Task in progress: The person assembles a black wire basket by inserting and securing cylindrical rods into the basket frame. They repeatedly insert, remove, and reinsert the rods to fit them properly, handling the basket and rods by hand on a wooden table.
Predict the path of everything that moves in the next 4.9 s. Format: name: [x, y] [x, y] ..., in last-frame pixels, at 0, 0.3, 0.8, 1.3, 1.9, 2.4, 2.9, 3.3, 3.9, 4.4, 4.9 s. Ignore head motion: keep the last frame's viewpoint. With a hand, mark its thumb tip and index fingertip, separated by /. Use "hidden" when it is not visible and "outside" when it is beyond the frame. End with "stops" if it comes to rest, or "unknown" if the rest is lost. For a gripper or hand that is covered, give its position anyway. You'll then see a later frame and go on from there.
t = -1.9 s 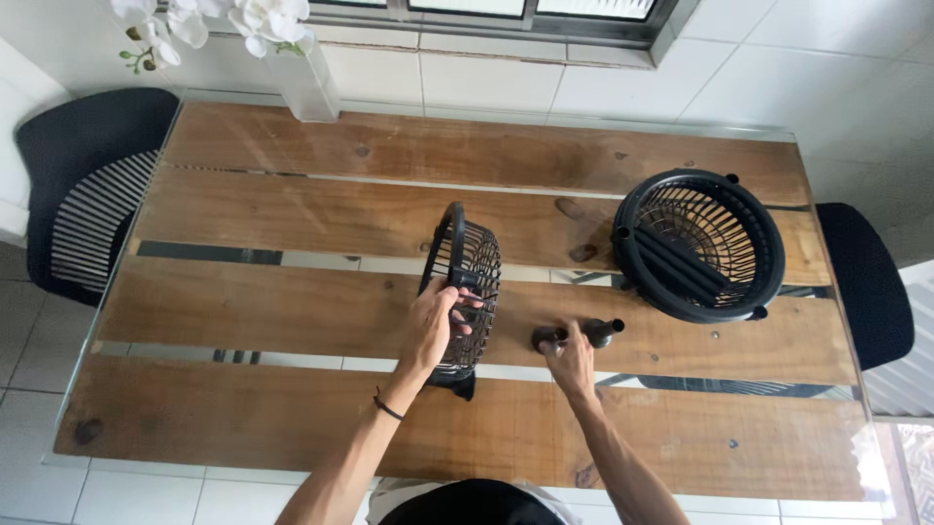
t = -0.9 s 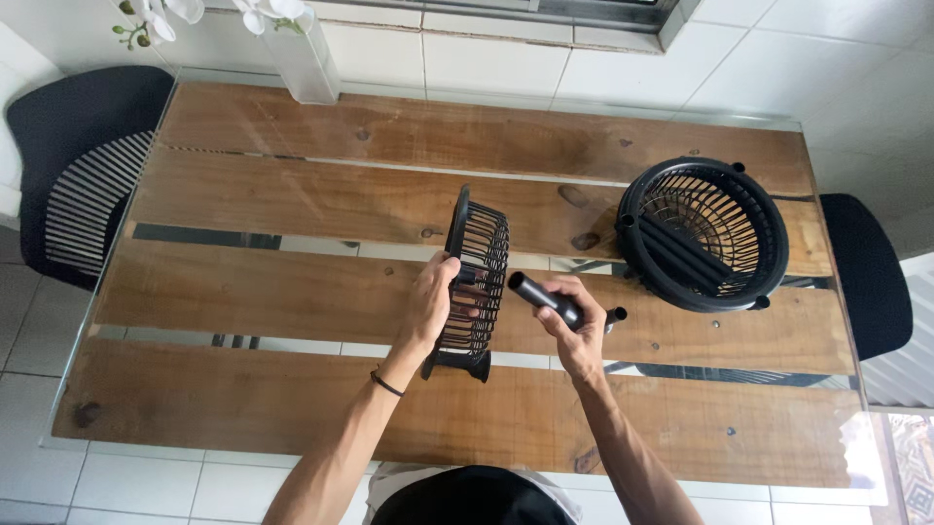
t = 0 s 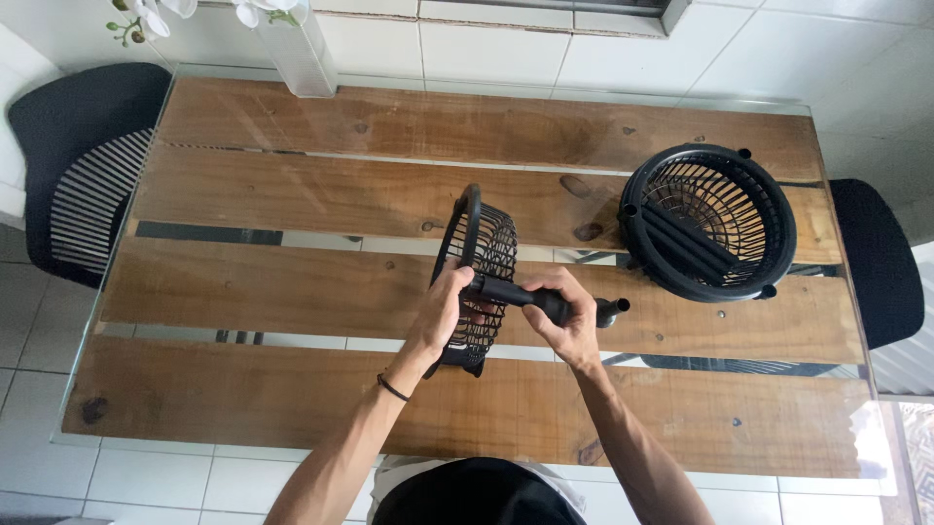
black round wire basket: [476, 280] [468, 283] [478, 284] [474, 284] [475, 266] [472, 264] [475, 246] [477, 252] [493, 248] [489, 266] [485, 273]
short black flared foot: [525, 298] [511, 305] [509, 307] [516, 303] [514, 303] [509, 309] [510, 314] [485, 351] [492, 342] stops
left hand: [464, 270]/[480, 273] [464, 271]/[478, 262] [472, 258]/[472, 270] [474, 256]/[475, 270] [480, 249]/[472, 268] [481, 256]/[473, 273] [488, 261]/[493, 253] [455, 196]/[484, 204] [467, 275]/[494, 266] [464, 278]/[497, 258] [469, 254]/[492, 246]
right hand: [526, 308]/[529, 288] [517, 319]/[516, 295] [539, 314]/[517, 302] [542, 275]/[529, 282] [548, 279]/[535, 289] [549, 297]/[534, 302] [548, 310]/[534, 310] [511, 358]/[507, 356] [518, 263]/[532, 221] [498, 311]/[517, 270] [572, 303]/[595, 272]

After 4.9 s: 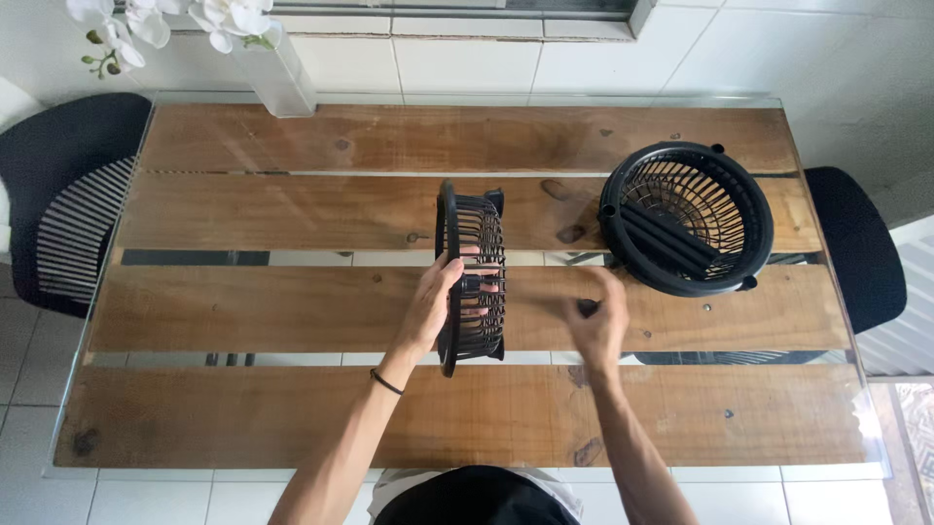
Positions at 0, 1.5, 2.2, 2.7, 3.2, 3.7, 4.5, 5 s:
black round wire basket: [473, 277] [473, 278] [473, 283] [466, 298] [472, 303] [471, 299] [480, 288] [479, 285]
short black flared foot: [486, 349] [466, 356] [467, 363] [468, 377] [476, 383] [479, 378] [492, 363] [493, 358]
short black flared foot: [588, 308] [522, 292] [518, 293] [517, 307] stops
left hand: [456, 258]/[479, 250] [456, 254]/[483, 254] [462, 263]/[486, 263] [470, 277]/[476, 276] [486, 266]/[472, 283] [484, 276]/[482, 286] [479, 273]/[471, 284] [478, 278]/[473, 287]
right hand: [562, 303]/[583, 271] [510, 303]/[514, 273] [512, 304]/[510, 289] [534, 277]/[516, 293] [540, 278]/[533, 289] [540, 276]/[532, 288] [549, 281]/[533, 294] [549, 284]/[531, 297]

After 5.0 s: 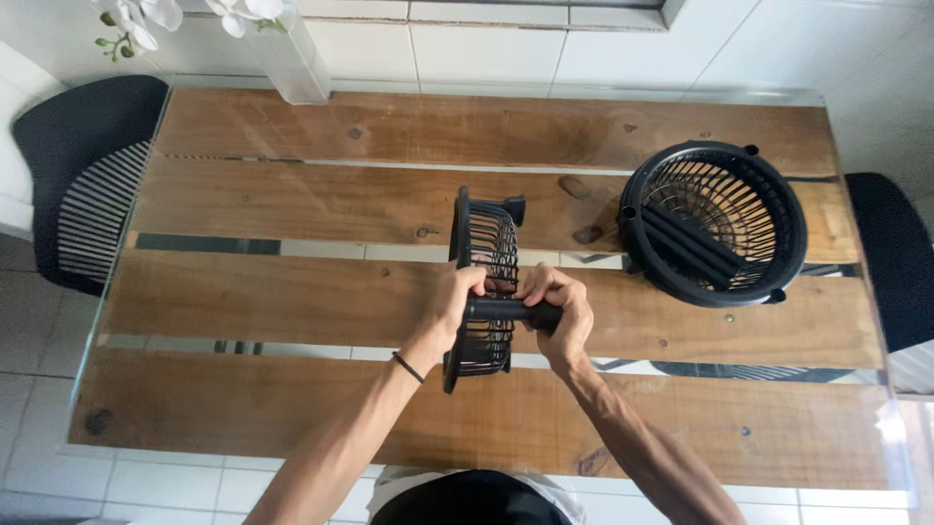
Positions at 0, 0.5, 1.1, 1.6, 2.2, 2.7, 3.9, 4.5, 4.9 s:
black round wire basket: [483, 289] [478, 287] [451, 253] [467, 264] [458, 258] [457, 258] [455, 261] [457, 266] [459, 275]
short black flared foot: [495, 365] [448, 332] [396, 295] [398, 264] [419, 206] [435, 197] [447, 201] [450, 208] [459, 214]
short black flared foot: [522, 312] [519, 307] [530, 309] hidden hidden [409, 305] hidden hidden hidden
left hand: [482, 282]/[477, 290] [482, 272]/[484, 284] [530, 284]/[507, 230] [517, 356]/[519, 300] [429, 334]/[455, 322] [408, 321]/[402, 312] [401, 296]/[363, 270] [406, 303]/[368, 279] [447, 236]/[439, 190]
right hand: [556, 292]/[537, 304] [552, 287]/[535, 300] [550, 297]/[540, 297] [550, 304]/[557, 287] [502, 341]/[495, 311] [544, 293]/[552, 258] [542, 285]/[547, 240] [543, 290]/[546, 265] [540, 303]/[562, 275]

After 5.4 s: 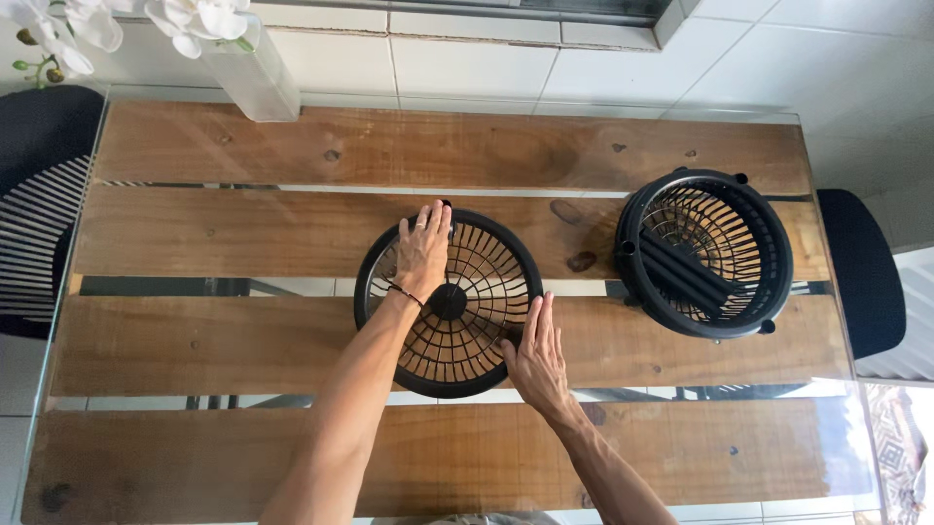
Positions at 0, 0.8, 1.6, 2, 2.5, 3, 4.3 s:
black round wire basket: [448, 302] [448, 302] [448, 302] [448, 302] [448, 302] [448, 302] [467, 274]
short black flared foot: [444, 233] [444, 233] [444, 233] [444, 233] [444, 233] [444, 233] [450, 207]
long black cylindrical rod: hidden hidden [690, 264] [683, 270] [677, 284] [547, 336] [465, 308]
left hand: [432, 246]/[445, 205] [575, 338]/[595, 305] [690, 321]/[682, 283] [682, 321]/[671, 283] [654, 285]/[632, 253] [531, 318]/[523, 292] [392, 310]/[385, 279]
right hand: [502, 343]/[542, 301] [600, 338]/[618, 312] [714, 292]/[711, 260] [701, 294]/[704, 272] [686, 318]/[689, 293] [561, 349]/[547, 334] [497, 330]/[497, 323]

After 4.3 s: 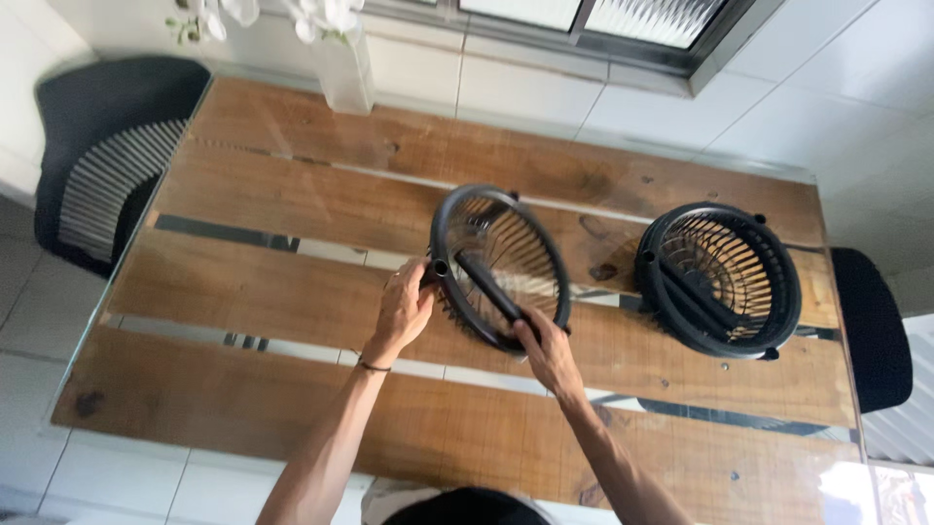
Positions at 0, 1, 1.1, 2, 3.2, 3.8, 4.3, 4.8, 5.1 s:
black round wire basket: [498, 268] [470, 306] [471, 306] [478, 306] [495, 312] [488, 320] stops
short black flared foot: [489, 214] [477, 227] [476, 227] [455, 239] [484, 237] [479, 243] stops
short black flared foot: hidden [427, 260] [429, 260] [416, 288] [431, 284] [437, 285] [446, 281] [442, 278] [434, 277]
long black cylindrical rod: [493, 293] [568, 307] [570, 308] [577, 323] [586, 323] [592, 321] [589, 323] [582, 317] [576, 316]
left hand: [429, 288]/[428, 258] [472, 293]/[478, 273] [480, 292]/[483, 275] [529, 330]/[483, 268] [488, 318]/[484, 305] [503, 319]/[491, 298] [503, 304]/[499, 293] [495, 297]/[494, 289] [486, 293]/[486, 288]
right hand: [517, 321]/[517, 318] [594, 336]/[598, 303] [597, 334]/[601, 300] [589, 343]/[591, 318] [599, 348]/[605, 318] [623, 340]/[624, 312] [602, 343]/[622, 325] [589, 338]/[616, 326] [582, 337]/[608, 329]

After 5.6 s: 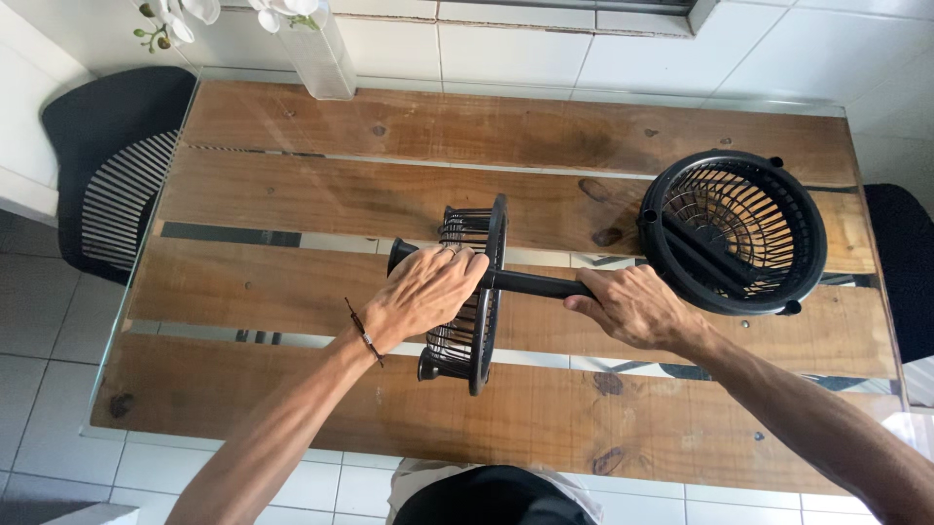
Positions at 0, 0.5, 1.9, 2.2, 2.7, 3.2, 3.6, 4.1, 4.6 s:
black round wire basket: [470, 298] [466, 293] [495, 234] [499, 230] [494, 237] [500, 250] stops
short black flared foot: [458, 219] [458, 218] [539, 154] [551, 155] [548, 156] [562, 173] stops
short black flared foot: [404, 258] [399, 254] [416, 292] [419, 283] [417, 289] [421, 309] stops
long black cylindrical rod: [553, 286] [551, 277] [496, 334] [500, 339] [481, 334] [520, 370] stops
long black cylindrical rod: hidden hidden hidden hidden hidden [717, 253] [717, 253] [733, 244] [687, 254]
left hand: [466, 271]/[463, 266] [465, 269]/[463, 259] [470, 325]/[468, 310] [477, 324]/[477, 305] [548, 353]/[562, 324] [672, 299]/[697, 264] [668, 260]/[687, 239] [693, 233]/[710, 224] [640, 247]/[650, 218]
right hand: [568, 304]/[597, 304] [565, 297]/[592, 287] [506, 354]/[506, 329] [505, 357]/[503, 333] [537, 349]/[534, 319] [708, 310]/[738, 272] [730, 284]/[731, 267] [743, 279]/[739, 250] [703, 302]/[701, 279]

